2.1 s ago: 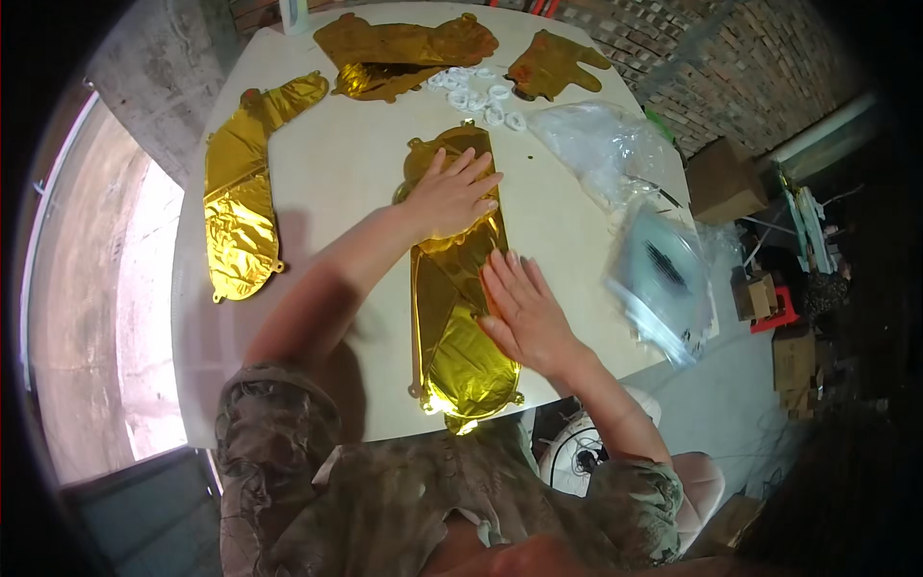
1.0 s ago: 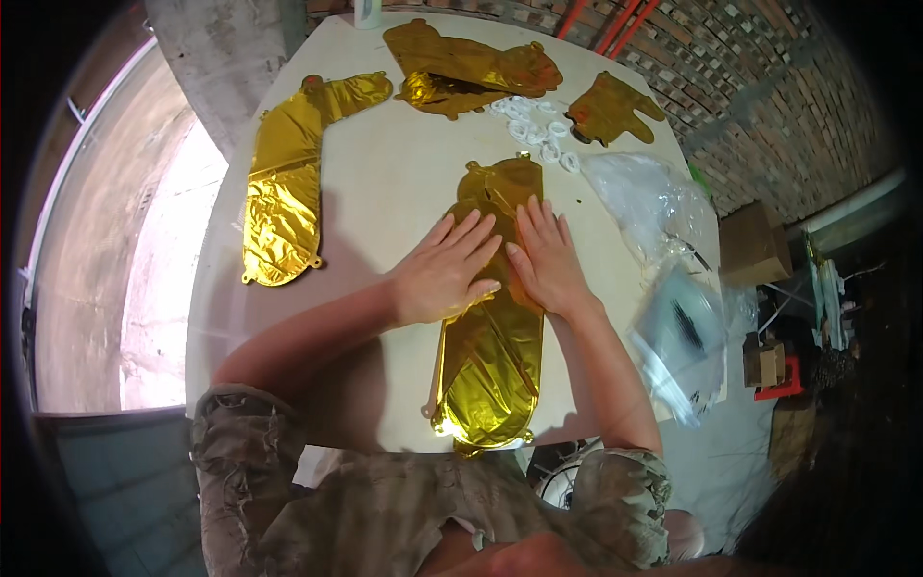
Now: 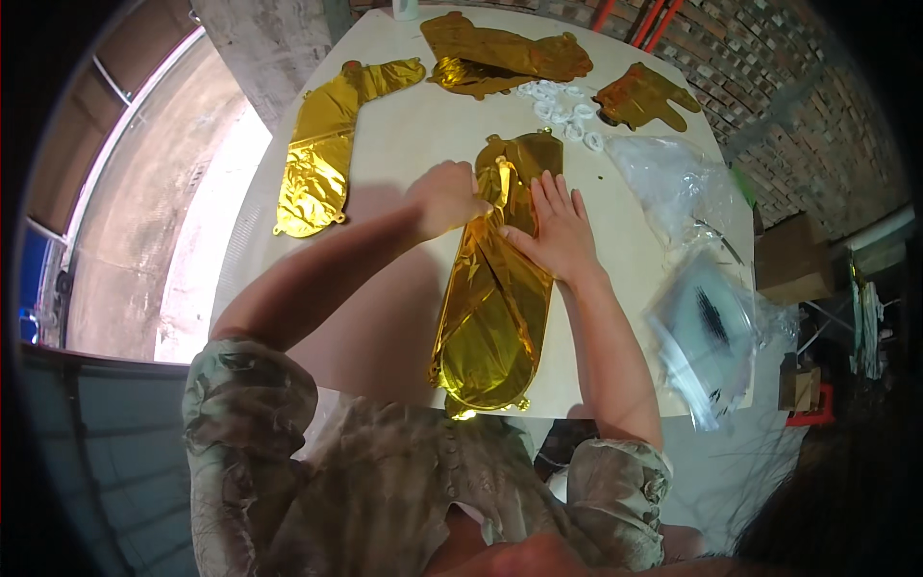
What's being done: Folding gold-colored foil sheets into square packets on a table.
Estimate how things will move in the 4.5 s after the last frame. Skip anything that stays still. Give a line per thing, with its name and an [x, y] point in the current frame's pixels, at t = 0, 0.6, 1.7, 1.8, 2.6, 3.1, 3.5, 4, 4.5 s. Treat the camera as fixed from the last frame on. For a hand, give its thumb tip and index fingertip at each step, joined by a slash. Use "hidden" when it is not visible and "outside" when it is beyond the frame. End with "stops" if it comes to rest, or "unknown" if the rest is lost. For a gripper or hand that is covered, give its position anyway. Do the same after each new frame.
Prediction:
left hand: [487, 216]/[463, 185] [491, 221]/[500, 161] [494, 224]/[507, 198] [491, 227]/[505, 202] [486, 166]/[475, 150] [497, 142]/[491, 147] [504, 158]/[511, 150] [516, 151]/[517, 149] [502, 183]/[502, 175]

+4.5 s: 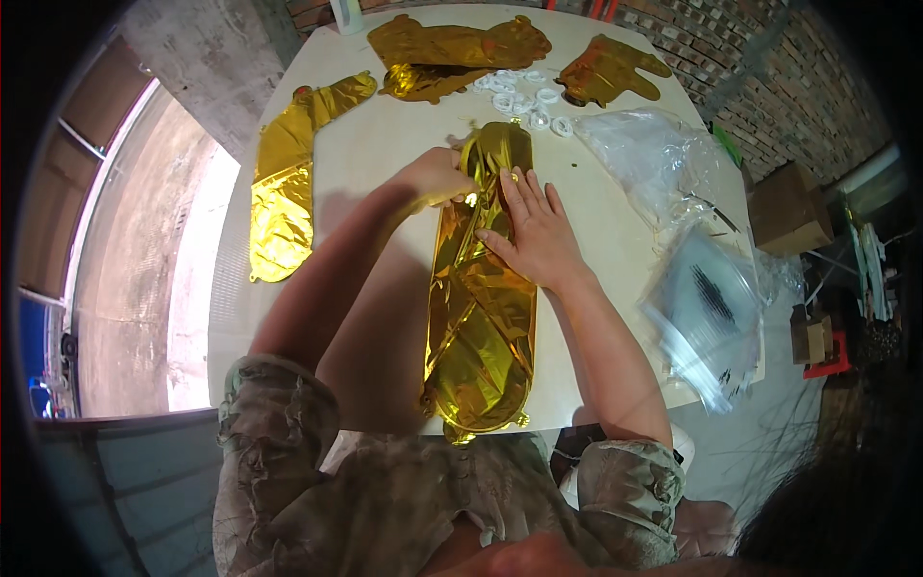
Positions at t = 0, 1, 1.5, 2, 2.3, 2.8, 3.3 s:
left hand: [470, 187]/[471, 178] [478, 153]/[477, 162] [469, 145]/[443, 135] [473, 158]/[473, 127] [477, 208]/[486, 173] [485, 207]/[492, 171] unknown

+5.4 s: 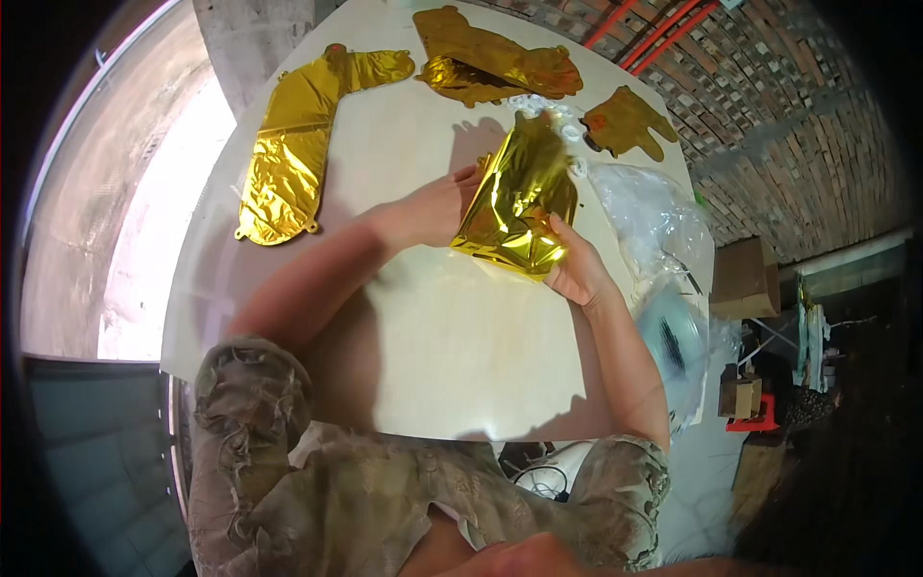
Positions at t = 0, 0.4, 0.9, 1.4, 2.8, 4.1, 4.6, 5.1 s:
gold foil balloon sheet: [519, 198] [520, 202] [523, 201] [510, 228] [477, 301] [485, 327] [477, 319] [482, 336]
left hand: [495, 233]/[519, 203] [498, 214]/[528, 188] [462, 244]/[440, 248] [465, 257]/[443, 265] [446, 347]/[435, 349] [465, 316]/[469, 241] [420, 375]/[415, 371] [431, 386]/[419, 390]
right hand: [554, 213]/[522, 213] [537, 225]/[519, 228] [540, 230]/[522, 226] [536, 287]/[544, 271] [520, 360]/[534, 332] [503, 407]/[535, 362] [502, 396]/[520, 361] [507, 414]/[522, 382]

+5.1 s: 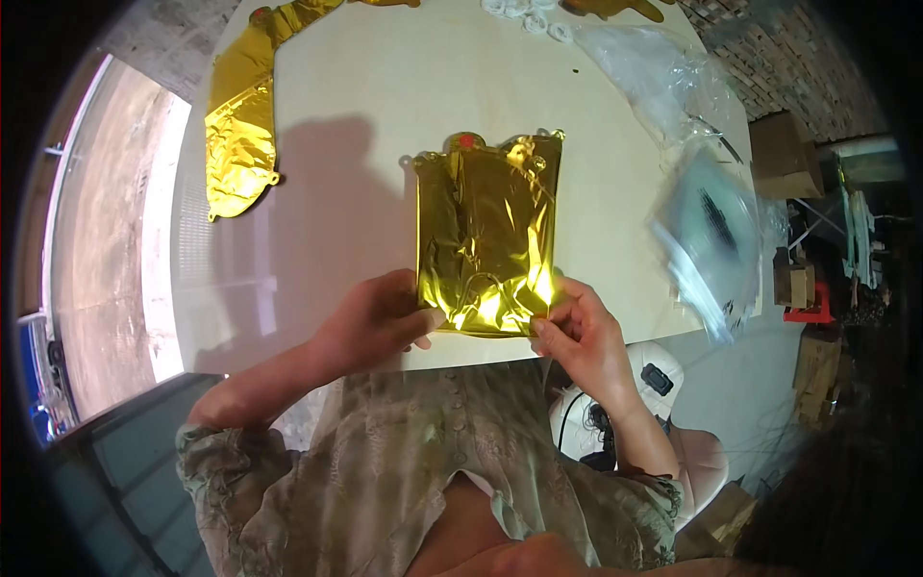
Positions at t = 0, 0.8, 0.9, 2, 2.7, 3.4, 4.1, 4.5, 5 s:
left hand: [438, 308]/[428, 315] [463, 372]/[495, 315] [466, 392]/[506, 336] [436, 304]/[428, 264] [459, 383]/[504, 320] [463, 382]/[499, 316] [469, 373]/[518, 312] [470, 374]/[518, 316] [467, 374]/[514, 321]
right hand: [537, 323]/[549, 283] [533, 343]/[549, 295] [530, 340]/[543, 297] [517, 343]/[524, 278] [505, 352]/[509, 285] [551, 283]/[551, 256] [531, 276]/[536, 256] [523, 273]/[521, 253] [519, 275]/[512, 250]

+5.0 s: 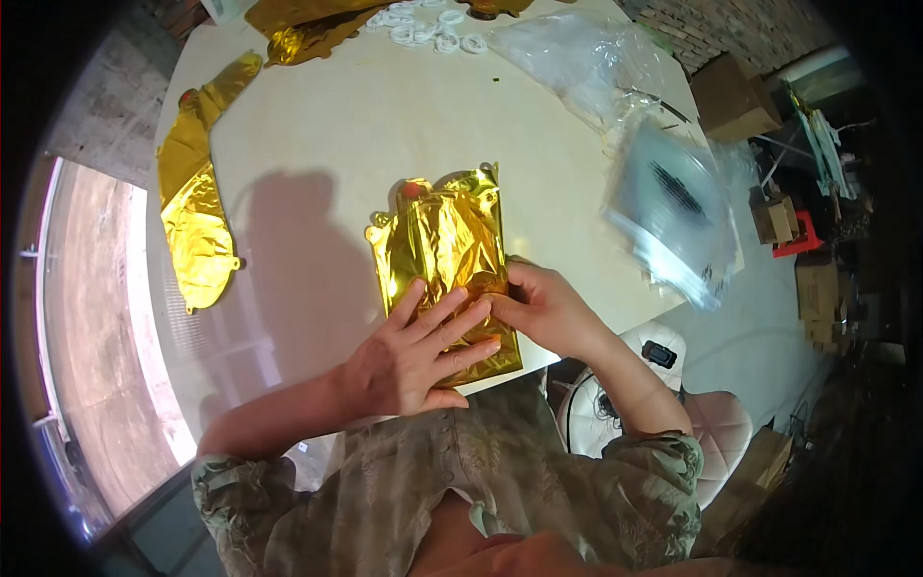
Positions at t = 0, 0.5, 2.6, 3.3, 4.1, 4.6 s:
left hand: [460, 405]/[491, 346] [462, 403]/[488, 339] [467, 404]/[488, 339] [384, 252]/[377, 243] [401, 268]/[380, 247] [435, 328]/[445, 256]
right hand: [485, 301]/[473, 278] [473, 274]/[468, 229] [488, 342]/[473, 271] [485, 344]/[476, 265] stops

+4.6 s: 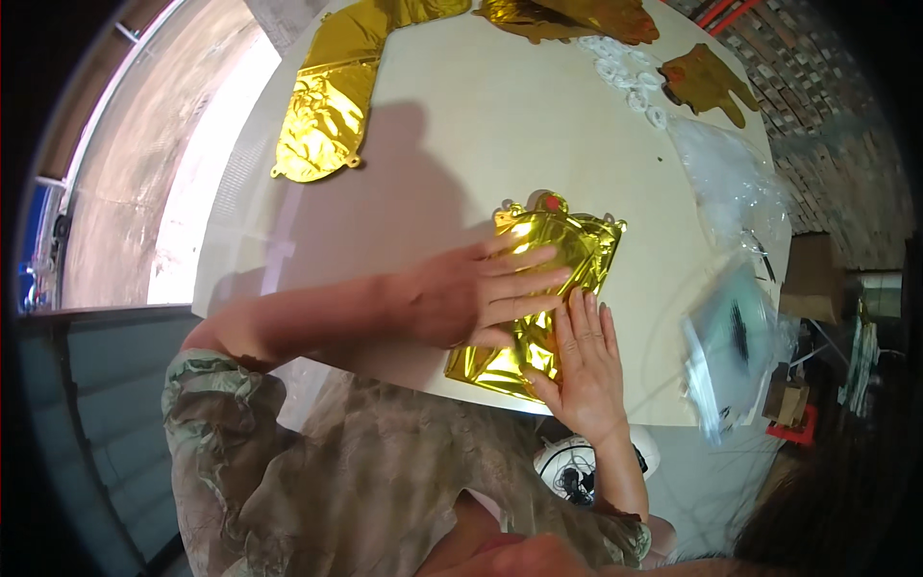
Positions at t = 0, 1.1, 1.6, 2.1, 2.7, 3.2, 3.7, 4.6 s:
gold foil balloon sheet: [534, 299] [534, 302] [532, 303] [535, 304] [533, 296] [531, 298] [563, 293] [548, 331]
left hand: [500, 335]/[553, 281] [497, 347]/[549, 286] [471, 390]/[523, 333] [466, 413]/[520, 365] [468, 407]/[516, 348] [468, 392]/[514, 337] [502, 309]/[503, 247] [544, 322]/[591, 290]

